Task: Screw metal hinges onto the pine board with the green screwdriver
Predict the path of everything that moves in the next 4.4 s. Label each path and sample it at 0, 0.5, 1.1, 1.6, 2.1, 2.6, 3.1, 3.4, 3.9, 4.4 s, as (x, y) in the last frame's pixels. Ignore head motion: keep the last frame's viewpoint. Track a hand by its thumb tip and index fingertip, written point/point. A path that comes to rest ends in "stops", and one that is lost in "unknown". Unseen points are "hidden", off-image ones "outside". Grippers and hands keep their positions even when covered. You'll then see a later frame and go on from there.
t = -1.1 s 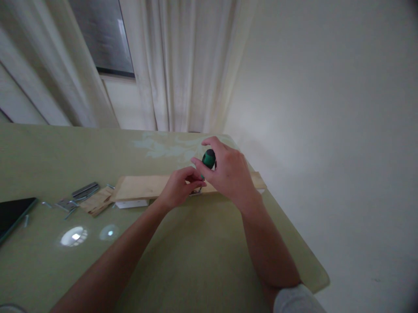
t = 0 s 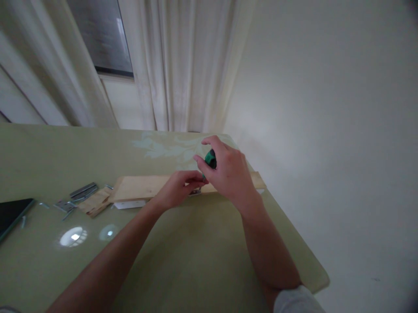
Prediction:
green-handled screwdriver: (210, 162) (207, 164) (205, 161) (207, 160) (207, 159) (207, 159) (207, 162) (207, 162) (208, 164) (230, 168)
right hand: (197, 157)/(201, 144) (193, 159)/(199, 146) (194, 159)/(197, 146) (196, 158)/(199, 144) (196, 157)/(200, 144) (198, 156)/(201, 143) (194, 160)/(200, 143) (196, 159)/(199, 143) (198, 158)/(199, 141) (223, 153)/(221, 136)

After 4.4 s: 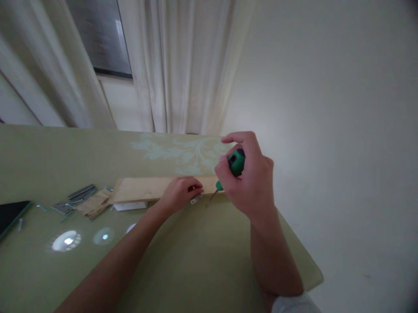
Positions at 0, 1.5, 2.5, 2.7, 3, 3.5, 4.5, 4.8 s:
green-handled screwdriver: (230, 170) (199, 227) (196, 243) (192, 246) (192, 250) (184, 270) (152, 240) (114, 219)
small metal hinge: (195, 199) (201, 195) (195, 203) (189, 206) (185, 209) (171, 223) hidden hidden
left hand: (202, 190)/(202, 191) (199, 188)/(196, 188) (86, 187)/(83, 191) (76, 202)/(76, 203) (76, 202)/(80, 201) (173, 215)/(172, 217) (143, 230)/(148, 220) (105, 229)/(109, 222)
right hand: (224, 156)/(221, 140) (195, 195)/(196, 199) (193, 204)/(191, 208) (187, 209)/(187, 211) (185, 211)/(185, 214) (169, 226)/(172, 229) (166, 229)/(170, 223) (169, 223)/(168, 215)

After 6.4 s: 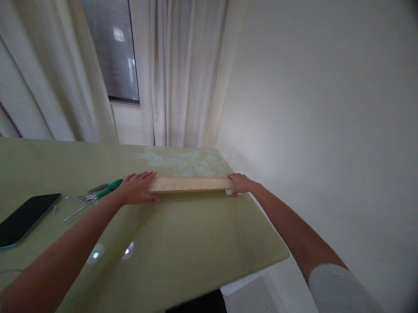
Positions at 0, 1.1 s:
long pine board: (189, 183) (134, 188)
left hand: (154, 197)/(154, 175) (73, 233)/(64, 211)

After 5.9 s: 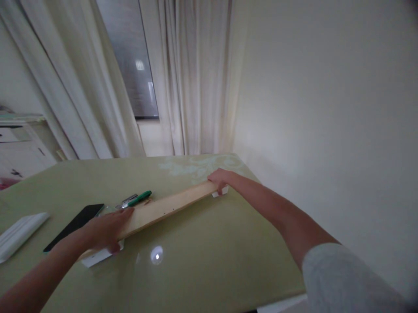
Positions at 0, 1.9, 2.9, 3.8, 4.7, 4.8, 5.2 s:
long pine board: (168, 205) (200, 196) stops
small metal hinge: hidden hidden hidden (142, 189) (192, 191) (196, 181) (208, 178)
left hand: (113, 247)/(134, 211) (158, 180)/(154, 172) (127, 201)/(127, 204) (147, 192)/(143, 189) (192, 183)/(193, 182) (194, 177)/(195, 174) (208, 177)/(208, 168)
right hand: (210, 187)/(209, 182) (235, 194)/(235, 178) (214, 215)/(214, 216) (216, 211)/(215, 215) (200, 191)/(198, 195) (206, 186)/(201, 184) (209, 177)/(212, 183)

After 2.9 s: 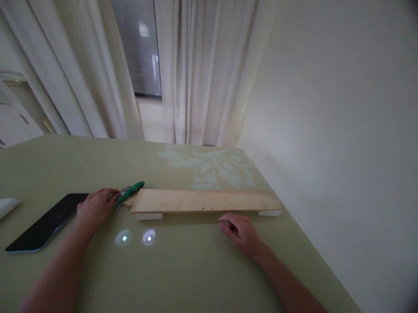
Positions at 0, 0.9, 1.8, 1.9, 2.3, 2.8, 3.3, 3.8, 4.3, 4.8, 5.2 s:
green-handled screwdriver: (123, 197) (123, 197) (123, 197) (123, 197) (123, 197) (123, 197) (123, 197) (126, 196) (148, 177) (229, 199) (223, 190)
small metal hinge: hidden (136, 185) (202, 202) (209, 192) (230, 192) (224, 194) (225, 193) (224, 190) (228, 178) hidden hidden
left hand: (118, 193)/(118, 195) (142, 190)/(137, 184) (203, 191)/(203, 188) (207, 185)/(206, 179) (230, 192)/(229, 177) (219, 186)/(217, 172) (200, 170)/(197, 163) (139, 186)/(136, 187) (152, 165)/(154, 157) (219, 194)/(225, 181) (218, 186)/(216, 174)
right hand: (220, 225)/(218, 224) (223, 222)/(221, 223) (214, 207)/(211, 210) (224, 201)/(218, 199) (232, 192)/(234, 199) (225, 197)/(233, 204) (226, 187)/(227, 196) (227, 190)/(228, 189) (231, 176)/(231, 177) (222, 182)/(220, 182) (209, 202)/(215, 170)

